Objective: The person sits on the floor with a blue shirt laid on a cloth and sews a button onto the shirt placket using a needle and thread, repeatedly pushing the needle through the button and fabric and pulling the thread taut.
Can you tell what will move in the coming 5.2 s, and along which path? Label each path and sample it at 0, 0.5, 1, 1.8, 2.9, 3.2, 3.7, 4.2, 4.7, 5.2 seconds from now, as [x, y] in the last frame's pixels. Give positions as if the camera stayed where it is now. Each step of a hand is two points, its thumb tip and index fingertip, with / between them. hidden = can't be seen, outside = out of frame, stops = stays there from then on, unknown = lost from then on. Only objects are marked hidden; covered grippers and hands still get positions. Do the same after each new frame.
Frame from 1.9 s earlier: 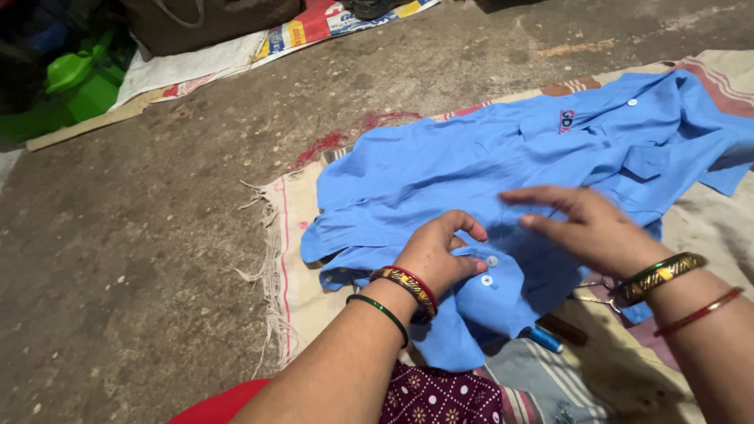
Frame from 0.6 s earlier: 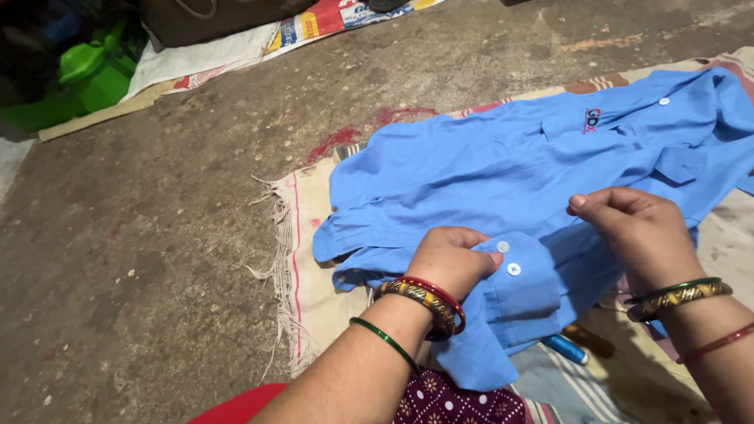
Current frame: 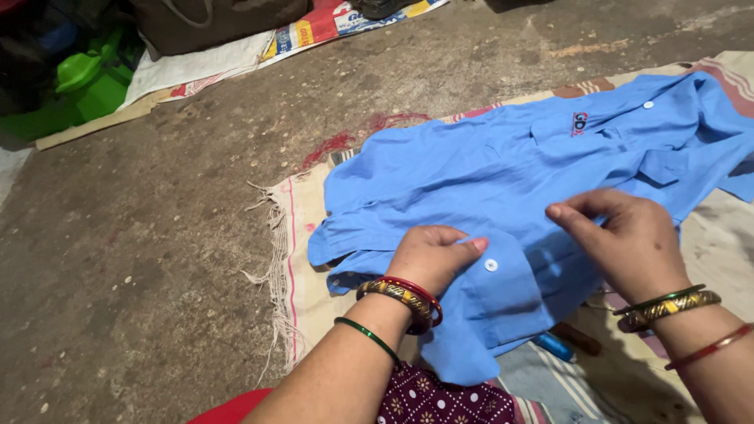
blue shirt: [518, 192] [527, 191] [513, 186] [513, 186] [513, 186] [513, 186] [513, 186] [531, 210] [544, 221] [526, 194]
sewing needle with thread: [548, 212] [523, 214] [508, 211] [516, 201] [653, 140] [572, 188] [484, 261] [534, 255] [534, 244] [537, 240]
left hand: [486, 243]/[481, 252] [488, 272]/[473, 263] [524, 247]/[499, 186] [510, 220]/[503, 202] [394, 198]/[391, 187] [426, 182]/[387, 148] [453, 202]/[455, 180] [488, 257]/[466, 283] [518, 289]/[492, 249] [498, 257]/[486, 244]
right hand: [559, 219]/[567, 217] [547, 212]/[525, 217] [531, 214]/[512, 206] [540, 206]/[526, 194] [648, 149]/[627, 148] [587, 190]/[591, 164] [499, 283]/[490, 268] [549, 288]/[545, 280] [552, 253]/[541, 252] [540, 248]/[530, 228]

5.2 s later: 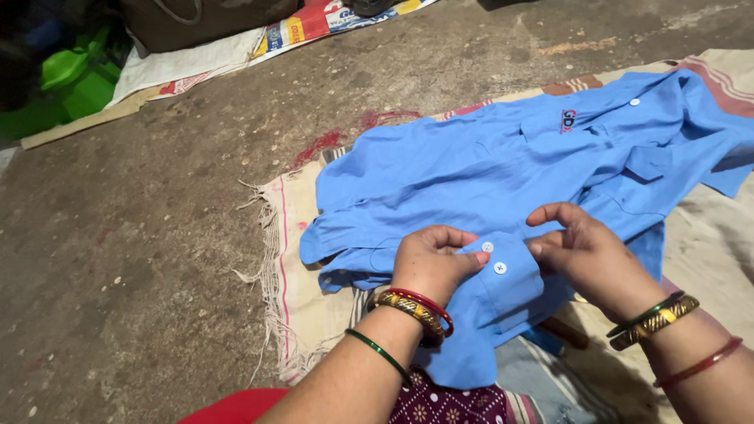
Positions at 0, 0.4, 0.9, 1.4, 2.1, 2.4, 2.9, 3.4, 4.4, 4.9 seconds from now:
left hand: [488, 257]/[477, 245] [477, 251]/[476, 238] [478, 256]/[471, 244] [476, 257]/[475, 244] [483, 256]/[481, 245] [481, 252]/[475, 239] [490, 259]/[488, 237] [492, 260]/[489, 241] [470, 248]/[473, 236] [471, 245]/[470, 234]
right hand: [530, 249]/[519, 230] [518, 255]/[501, 251] [512, 270]/[498, 260] [505, 269]/[492, 261] [507, 261]/[499, 253] [509, 260]/[498, 251] [507, 263]/[495, 251] [507, 261]/[496, 252] [503, 265]/[494, 256] [502, 271]/[493, 260]

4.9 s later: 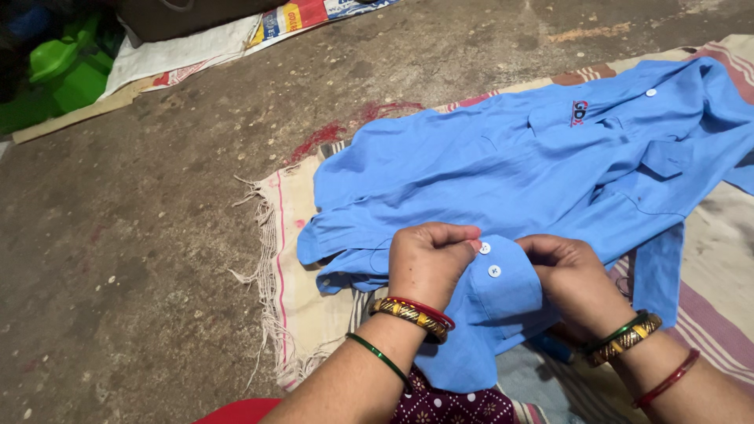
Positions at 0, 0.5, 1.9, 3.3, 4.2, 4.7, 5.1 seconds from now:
left hand: [478, 244]/[477, 232] [479, 247]/[478, 235] [481, 251]/[477, 238] [485, 261]/[467, 241] [483, 260]/[468, 240] [487, 260]/[463, 237] [489, 257]/[463, 234]

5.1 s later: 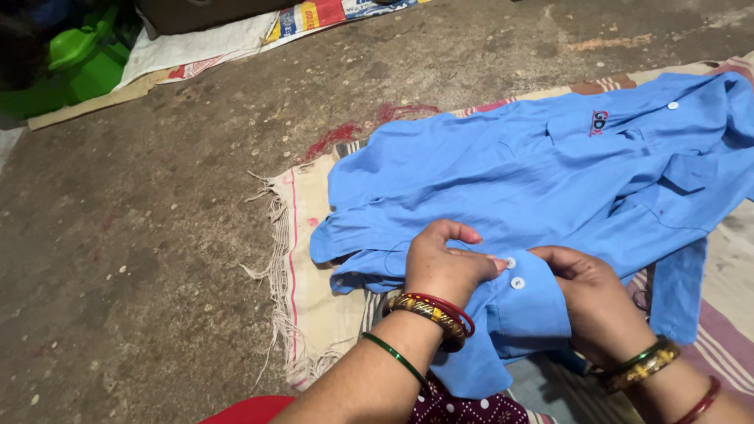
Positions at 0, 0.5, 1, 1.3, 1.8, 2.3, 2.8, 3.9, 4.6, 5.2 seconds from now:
sewing needle with thread: hidden hidden [506, 263] [505, 259] [685, 151] [504, 262] hidden [555, 223] [578, 213] [540, 216]
left hand: [504, 263]/[477, 239] [497, 259]/[473, 239] [499, 265]/[482, 243] [501, 266]/[482, 242] [471, 255]/[449, 233] [496, 263]/[473, 238] [484, 264]/[463, 237] [483, 262]/[470, 237] [485, 255]/[467, 233] [482, 267]/[457, 250]
right hand: [531, 277]/[519, 262] [538, 250]/[530, 239] [516, 268]/[518, 258] [514, 267]/[514, 259] [679, 168]/[680, 160] [508, 271]/[514, 262] [554, 260]/[547, 230] [560, 230]/[564, 225] [576, 219]/[585, 211] [564, 229]/[548, 219]

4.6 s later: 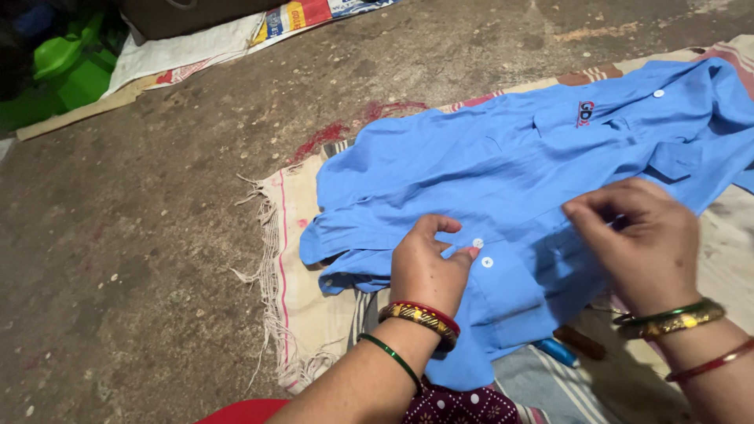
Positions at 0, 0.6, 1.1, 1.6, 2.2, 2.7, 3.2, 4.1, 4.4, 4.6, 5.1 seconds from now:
blue shirt: [521, 188] [521, 185] [526, 179] [526, 192] [537, 191] [536, 187] [536, 187] [535, 189] stops
sewing needle with thread: [564, 207] [528, 211] [523, 205] [551, 229] [503, 276] [516, 242] [511, 249] [511, 248] [512, 253] [512, 255] [511, 263]
left hand: [475, 251]/[456, 229] [472, 263]/[448, 247] [460, 257]/[435, 251] [474, 246]/[465, 251] [482, 245]/[474, 240] [492, 250]/[472, 239] [493, 253]/[475, 243] [499, 257]/[482, 246] [504, 270]/[497, 261] [504, 267]/[499, 258] [506, 275]/[499, 265]
right hand: [563, 213]/[571, 205] [552, 223]/[536, 214] [552, 217]/[536, 205] [566, 236]/[557, 233] [526, 279]/[522, 270] [532, 256]/[531, 247] [533, 261]/[530, 255] [532, 261]/[527, 251] [531, 265]/[526, 251] [524, 259]/[521, 245] [522, 269]/[530, 258]

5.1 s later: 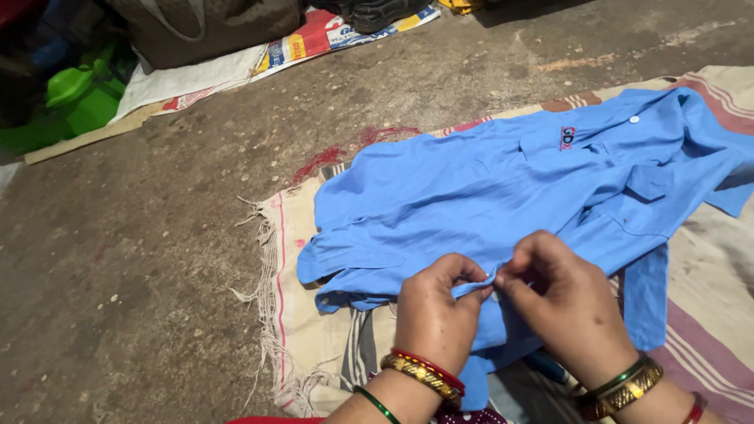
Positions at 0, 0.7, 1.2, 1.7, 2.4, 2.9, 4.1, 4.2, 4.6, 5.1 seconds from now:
sewing needle with thread: [495, 278] [497, 274] [578, 225] hidden hidden hidden [572, 223] [559, 229] [487, 281] [481, 281]
left hand: [488, 289]/[481, 280] [482, 287]/[468, 259] [477, 286]/[469, 256] [474, 293]/[476, 276] [474, 293]/[475, 262] [476, 294]/[475, 260] [477, 289]/[473, 263] [476, 289]/[474, 264] [477, 284]/[463, 253] [481, 312]/[466, 270]
right hand: [505, 284]/[513, 273] [515, 274]/[504, 284] [588, 219]/[579, 223] [516, 276]/[492, 257] [516, 287]/[491, 263] [590, 232]/[589, 201] [582, 222]/[575, 225] [565, 225]/[567, 216] [495, 277]/[492, 283] [499, 277]/[481, 300]

